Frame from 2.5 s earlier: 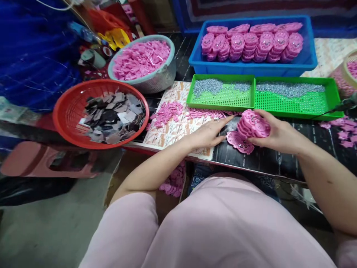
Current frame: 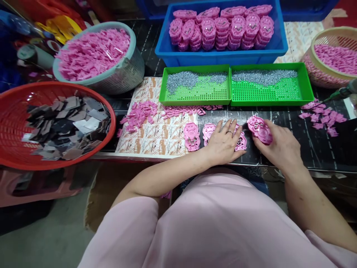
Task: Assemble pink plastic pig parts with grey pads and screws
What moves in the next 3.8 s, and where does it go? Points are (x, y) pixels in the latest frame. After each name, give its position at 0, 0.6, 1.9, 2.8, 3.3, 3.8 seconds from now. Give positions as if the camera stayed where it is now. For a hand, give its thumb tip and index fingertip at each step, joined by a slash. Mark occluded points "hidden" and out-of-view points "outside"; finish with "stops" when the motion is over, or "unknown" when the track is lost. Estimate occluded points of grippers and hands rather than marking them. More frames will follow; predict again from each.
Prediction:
pink plastic pig shell: (239, 139) (221, 128) (221, 128) (221, 128) (221, 128) (218, 141)
pink plastic pig shell: hidden (253, 139) (237, 134) stops
pink plastic pig shell: hidden hidden (280, 138) (262, 143) (250, 145) (249, 144)
pink plastic pig shell: (260, 129) (278, 130) (324, 154) (305, 154) (271, 143) (262, 153)
left hand: (245, 151)/(241, 126) (242, 144)/(253, 127) (279, 146)/(284, 125) (262, 152)/(270, 133) (249, 152)/(256, 133) (222, 147)/(226, 129)
right hand: (255, 137)/(264, 119) (272, 137)/(281, 122) (308, 159)/(318, 146) (289, 152)/(298, 137) (262, 146)/(256, 129) (263, 141)/(260, 118)

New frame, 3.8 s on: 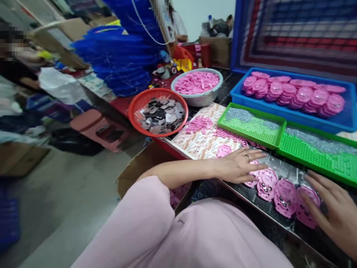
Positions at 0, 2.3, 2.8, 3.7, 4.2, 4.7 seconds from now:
handful of small pink plastic parts: hidden (195, 84) (208, 86) (250, 94) outside outside
left hand: (258, 181)/(267, 168) (203, 148)/(205, 142) (203, 147)/(205, 142) (199, 144)/(203, 140) (201, 144)/(202, 140) (203, 142)/(203, 139)
right hand: (306, 201)/(310, 175) (190, 84)/(194, 79) unknown

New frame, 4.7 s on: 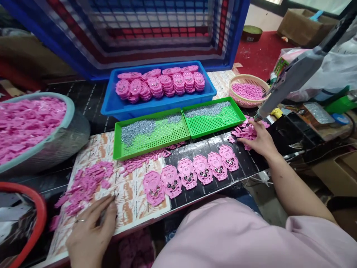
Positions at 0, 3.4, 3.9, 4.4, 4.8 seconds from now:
handful of small pink plastic parts: (245, 132) hidden hidden hidden (206, 177)
bunch of grey and black pads: hidden outside outside (42, 220) (146, 191)
left hand: (115, 204)/(114, 198) outside outside (35, 222)/(45, 208) (141, 194)/(149, 181)

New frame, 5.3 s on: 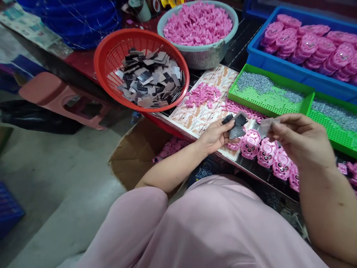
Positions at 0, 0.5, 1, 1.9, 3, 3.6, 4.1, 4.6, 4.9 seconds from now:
bunch of grey and black pads: (235, 127) (218, 132) (237, 139) (231, 135) (252, 148) (266, 158) (267, 155) (274, 164) (279, 171)
grey rectangular pad: (268, 127) (235, 141) hidden hidden hidden (236, 139) stops
black rectangular pad: hidden hidden hidden hidden hidden (302, 157) (281, 167) hidden hidden
black rectangular pad: hidden hidden hidden hidden hidden hidden hidden (286, 166) (301, 170)
left hand: (235, 123)/(237, 121) (224, 129)/(223, 128) (250, 139)/(241, 137) (243, 135)/(235, 132) (268, 151)/(258, 146) (281, 161)/(282, 157) (278, 156)/(278, 155) (280, 170)/(287, 152) (297, 178)/(299, 153)
right hand: (267, 130)/(268, 124) (234, 135)/(233, 135) (264, 129)/(262, 133) unknown

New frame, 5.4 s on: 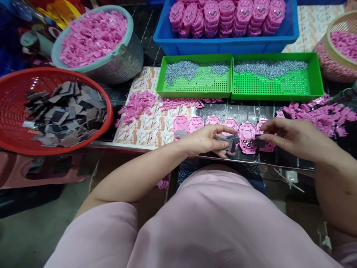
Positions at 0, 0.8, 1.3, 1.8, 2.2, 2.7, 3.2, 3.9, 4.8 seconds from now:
pink plastic pig shell: (230, 130) (230, 130) (230, 130) (230, 130) (229, 128) (220, 125) (214, 127) stops
pink plastic pig shell: (248, 138) (248, 138) (248, 138) (248, 138) (249, 137) (239, 135) (234, 130) stops
bunch of grey and black pads: (225, 144) (242, 143) (106, 90) hidden hidden hidden hidden hidden hidden
black rectangular pad: (259, 142) (245, 137) (237, 134) stops
dark grey rectangular pad: hidden (248, 141) (270, 141) (266, 142) (264, 143) (265, 140) (260, 138) stops
pile of small silver screws: (270, 69) (270, 69) (270, 69) (270, 69) (270, 69) (270, 69) (270, 69) (280, 67) (267, 69)
left hand: (235, 149)/(240, 135) (250, 150)/(251, 135) (123, 93)/(121, 78) unknown
right hand: (261, 135)/(257, 131) (255, 148)/(253, 136) (277, 144)/(273, 137) (258, 154)/(261, 135) (256, 155)/(261, 126) (257, 150)/(261, 126) (293, 131)/(298, 119) (292, 128)/(292, 121) (297, 127)/(285, 124)

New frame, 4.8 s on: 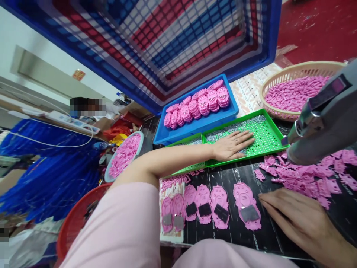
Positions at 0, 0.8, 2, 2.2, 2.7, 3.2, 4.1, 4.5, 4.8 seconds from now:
pile of small silver screws: (234, 132) (237, 131) (240, 129) (242, 132) (241, 135) (240, 135) (242, 135) (236, 137) (239, 131)
left hand: (245, 156)/(255, 141) (259, 151)/(270, 137) (257, 155)/(273, 145) (246, 158)/(261, 150) (218, 144)/(225, 142) (221, 157)/(223, 149) (232, 147)/(241, 144) (220, 155)/(231, 153) (247, 152)/(261, 146)

